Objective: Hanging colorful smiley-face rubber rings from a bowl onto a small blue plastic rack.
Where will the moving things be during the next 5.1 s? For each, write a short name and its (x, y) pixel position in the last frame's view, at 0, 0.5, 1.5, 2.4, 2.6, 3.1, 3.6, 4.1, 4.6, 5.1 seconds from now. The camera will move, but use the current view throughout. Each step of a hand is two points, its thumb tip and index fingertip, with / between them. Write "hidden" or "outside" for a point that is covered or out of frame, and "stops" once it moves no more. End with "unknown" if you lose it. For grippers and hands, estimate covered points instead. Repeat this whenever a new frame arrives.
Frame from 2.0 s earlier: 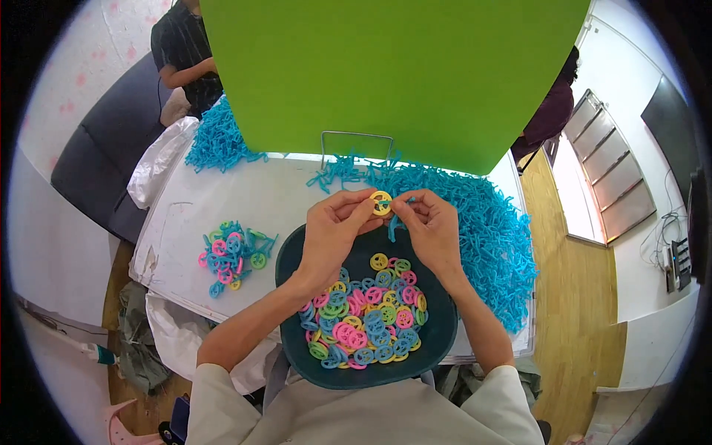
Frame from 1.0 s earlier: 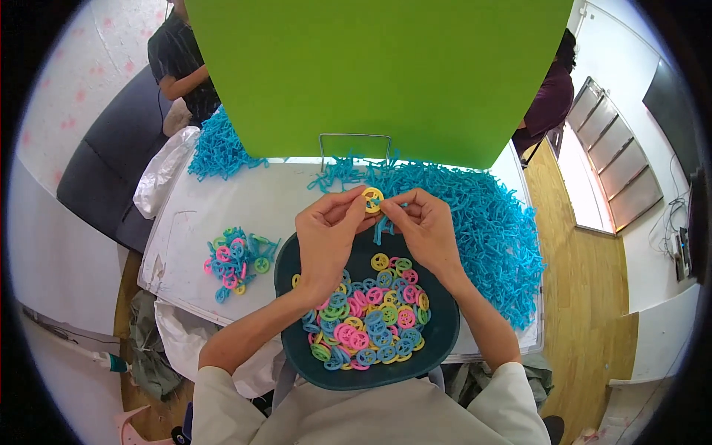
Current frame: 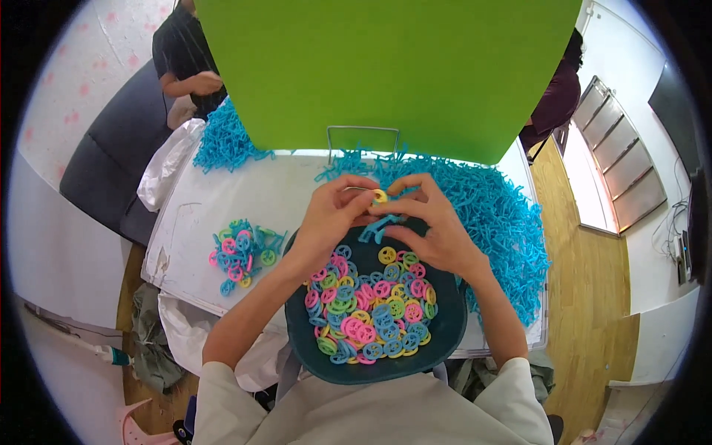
blue plastic rack: (380, 226) (399, 197) (400, 206) (401, 198) (397, 199) (256, 210) (269, 211) (285, 213) stops
yellow smiley ring: (379, 197) (407, 218) (406, 226) (381, 206) (375, 201) (332, 205) (297, 209) (270, 213) stops
yellow smiley ring: hidden hidden (372, 206) (379, 197) (373, 197) (332, 201) (299, 205) (273, 209) stops
blue plastic rack: hidden hidden hidden hidden hidden hidden (455, 181) (432, 177) (396, 196) (391, 203)
yellow smiley ring: hidden hidden (386, 256) (386, 256) (386, 256) (386, 256) (386, 256) (383, 234) (372, 203) (367, 201)
left hand: (368, 191)/(372, 185) (381, 252)/(395, 238) (367, 199)/(370, 201) (368, 197)/(379, 180) (367, 197)/(380, 195) (239, 195)/(239, 200) (316, 230)/(327, 217) (379, 242)/(384, 229) (377, 197)/(371, 197) (375, 200)/(366, 201)
right hand: (393, 228)/(384, 210) (399, 205)/(400, 191) (395, 212)/(397, 206) (402, 200)/(408, 198) (400, 204)/(406, 196) (452, 205)/(446, 191) (445, 190)/(446, 180) (434, 178)/(430, 171) (397, 206)/(395, 186) (391, 210)/(391, 197)

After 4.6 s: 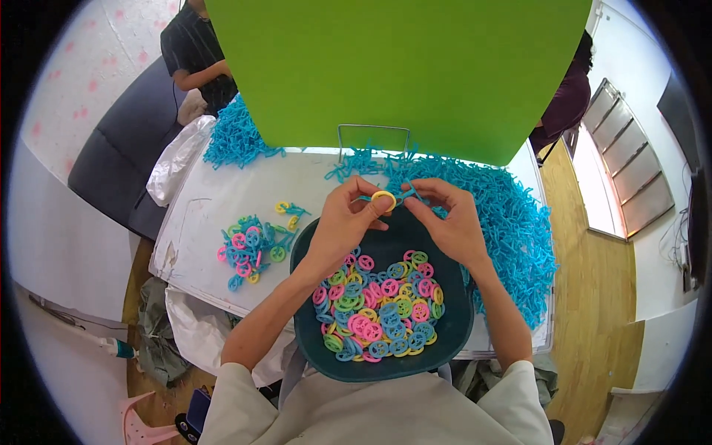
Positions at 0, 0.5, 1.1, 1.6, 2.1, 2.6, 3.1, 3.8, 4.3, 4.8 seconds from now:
blue plastic rack: (407, 195) (401, 202) (406, 210) (403, 218) (405, 218) (390, 222) (419, 199) (426, 189) (419, 198) (416, 199)
yellow smiley ring: (383, 201) (378, 199) (385, 200) (387, 199) (390, 201) (385, 211) (408, 217) (415, 207) hidden hidden
left hand: (387, 196)/(382, 195) (385, 199)/(377, 200) (378, 194)/(388, 177) (381, 193)/(392, 184) (386, 197)/(394, 188) (379, 193)/(392, 191) (399, 272)/(402, 259) (396, 270)/(406, 253) (376, 266)/(389, 250) (365, 259)/(381, 246)
right hand: (408, 205)/(406, 185) (402, 209)/(402, 196) (404, 204)/(406, 195) (401, 208)/(405, 207) (405, 203)/(407, 206) (398, 226)/(390, 206) (407, 206)/(405, 191) (417, 194)/(419, 178) (405, 201)/(411, 187) (403, 205)/(409, 190)

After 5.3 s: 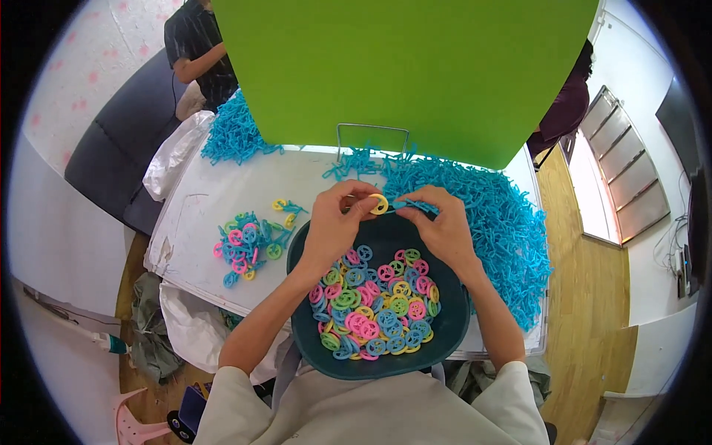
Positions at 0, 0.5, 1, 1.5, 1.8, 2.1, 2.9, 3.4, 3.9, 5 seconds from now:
yellow smiley ring: (377, 204) (379, 208) (381, 209) (390, 204) (396, 207) (400, 201) hidden hidden hidden hidden
blue plastic rack: hidden hidden hidden hidden hidden hidden (338, 173) (332, 176) (407, 205) (409, 204)
left hand: (373, 197)/(375, 197) (373, 200)/(375, 202) (380, 204)/(380, 206) (379, 203)/(393, 190) (383, 207)/(399, 191) (386, 207)/(398, 189) (261, 203)/(265, 202) (323, 176)/(315, 169) (388, 214)/(387, 212) (382, 193)/(384, 194)
right hand: (403, 212)/(404, 201) (403, 220)/(403, 210) (401, 220)/(401, 210) (403, 213)/(404, 210) (410, 208)/(403, 209) (409, 202)/(402, 205) (424, 197)/(418, 197) (415, 204)/(409, 206) (403, 212)/(406, 188) (407, 207)/(404, 197)

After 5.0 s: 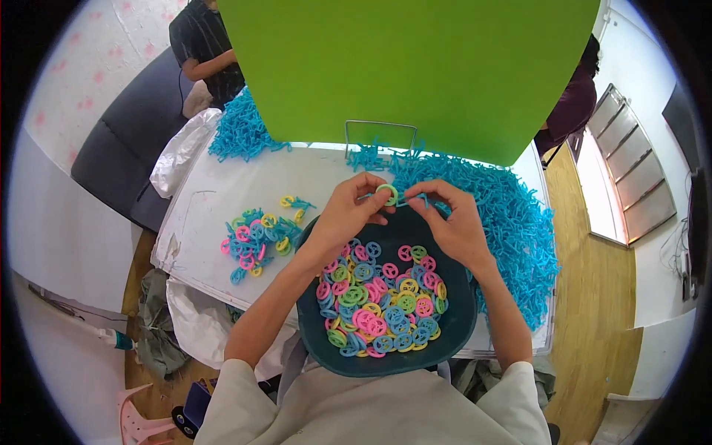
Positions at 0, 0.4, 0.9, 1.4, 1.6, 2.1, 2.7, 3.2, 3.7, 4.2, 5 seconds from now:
blue plastic rack: (416, 200) (420, 204) (411, 204) (414, 201) (417, 200) (414, 205) (413, 206) (397, 198) (420, 179) (416, 189) (415, 202)
green smiley ring: (386, 195) (390, 198) (388, 201) (395, 194) (395, 192) (395, 189) (396, 194) (409, 173) (435, 166) hidden hidden
green smiley ring: hidden hidden hidden hidden hidden (419, 251) (419, 251) (419, 251) (405, 223) (387, 187) (391, 198)
left hand: (389, 189)/(391, 191) (393, 191)/(395, 197) (390, 198)/(387, 199) (396, 190)/(397, 178) (390, 189)/(395, 174) (390, 189)/(397, 172) (392, 196)/(398, 181) (393, 213)/(400, 207) (399, 250)/(410, 237) (386, 184)/(387, 183) (386, 195)/(388, 196)
right hand: (414, 203)/(411, 193) (418, 206)/(412, 199) (410, 210)/(407, 205) (410, 202)/(410, 194) (411, 200)/(414, 189) (414, 198)/(416, 190) (417, 201)/(415, 192) (414, 208)/(409, 195) (426, 186)/(430, 175) (419, 200)/(419, 190) (420, 207)/(416, 203)

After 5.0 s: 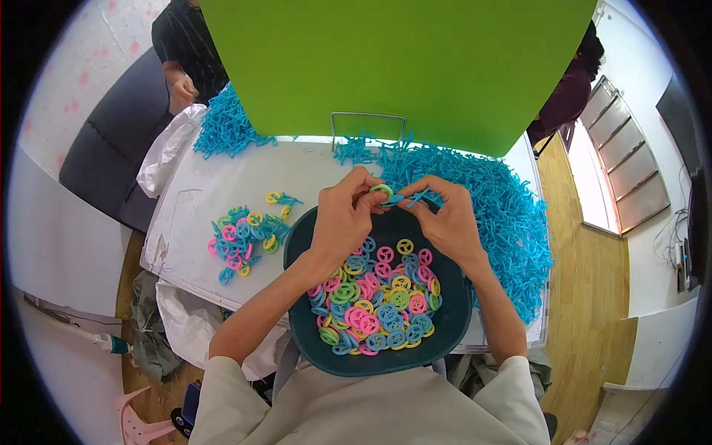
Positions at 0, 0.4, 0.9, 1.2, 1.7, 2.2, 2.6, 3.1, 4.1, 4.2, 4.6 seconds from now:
blue plastic rack: (406, 198) (406, 198) (418, 188) (421, 186) (416, 188) hidden hidden hidden hidden hidden hidden
green smiley ring: (380, 194) (381, 195) (395, 189) (401, 188) (391, 186) hidden hidden hidden hidden hidden hidden
blue plastic rack: hidden hidden hidden hidden hidden hidden hidden (364, 154) (416, 200) (414, 195) (422, 202)
yellow smiley ring: (405, 247) (405, 247) (405, 247) (405, 247) (405, 247) (405, 247) (405, 247) (405, 247) (397, 228) (393, 197) (397, 183)
left hand: (375, 190)/(377, 190) (379, 193)/(376, 194) (385, 189)/(397, 178) (389, 191)/(397, 179) (384, 183)/(390, 176) (257, 185)/(264, 184) (351, 180)/(350, 171) (352, 161)/(359, 153) (390, 228)/(397, 215) (396, 205)/(394, 195) (402, 182)/(401, 180)
right hand: (411, 201)/(407, 197) (409, 202)/(410, 197) (411, 190)/(414, 183) (415, 188)/(416, 183) (407, 189)/(418, 182) (424, 178)/(419, 176) (411, 193)/(407, 194) (413, 185)/(411, 173) (414, 182)/(415, 180) stops

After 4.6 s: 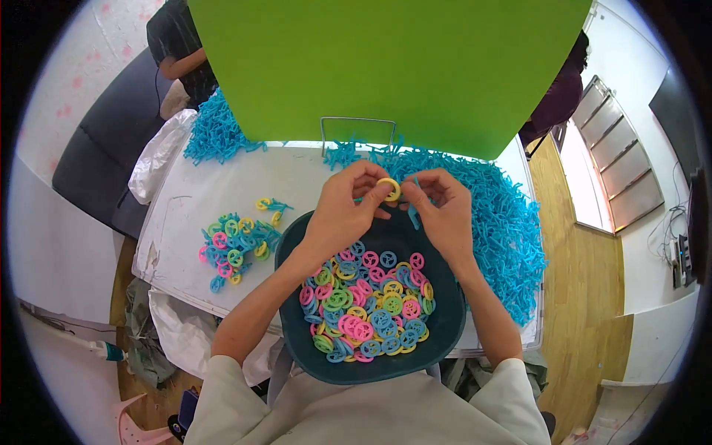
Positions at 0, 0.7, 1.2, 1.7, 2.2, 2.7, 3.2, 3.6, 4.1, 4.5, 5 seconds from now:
blue plastic rack: (413, 207) (405, 191) (409, 193) (405, 193) (402, 199) (398, 198) (412, 176) (431, 174) (410, 182) (400, 192) (406, 184)
left hand: (392, 188)/(392, 185) (378, 180)/(375, 181) (383, 185)/(384, 184) (382, 176)/(388, 165) (383, 180)/(386, 172) (379, 179)/(382, 174) (394, 220)/(400, 220) (408, 290)/(427, 284) (373, 175)/(373, 174) (372, 182)/(372, 183) (375, 179)/(386, 169)
right hand: (403, 189)/(407, 182) (394, 196)/(399, 187) (398, 194)/(398, 181) (403, 188)/(403, 181) (404, 185)/(405, 184) (402, 186)/(405, 182) (407, 187)/(410, 166) (411, 179)/(412, 169) (405, 186)/(410, 182) (398, 199)/(401, 195) (396, 192)/(396, 178)

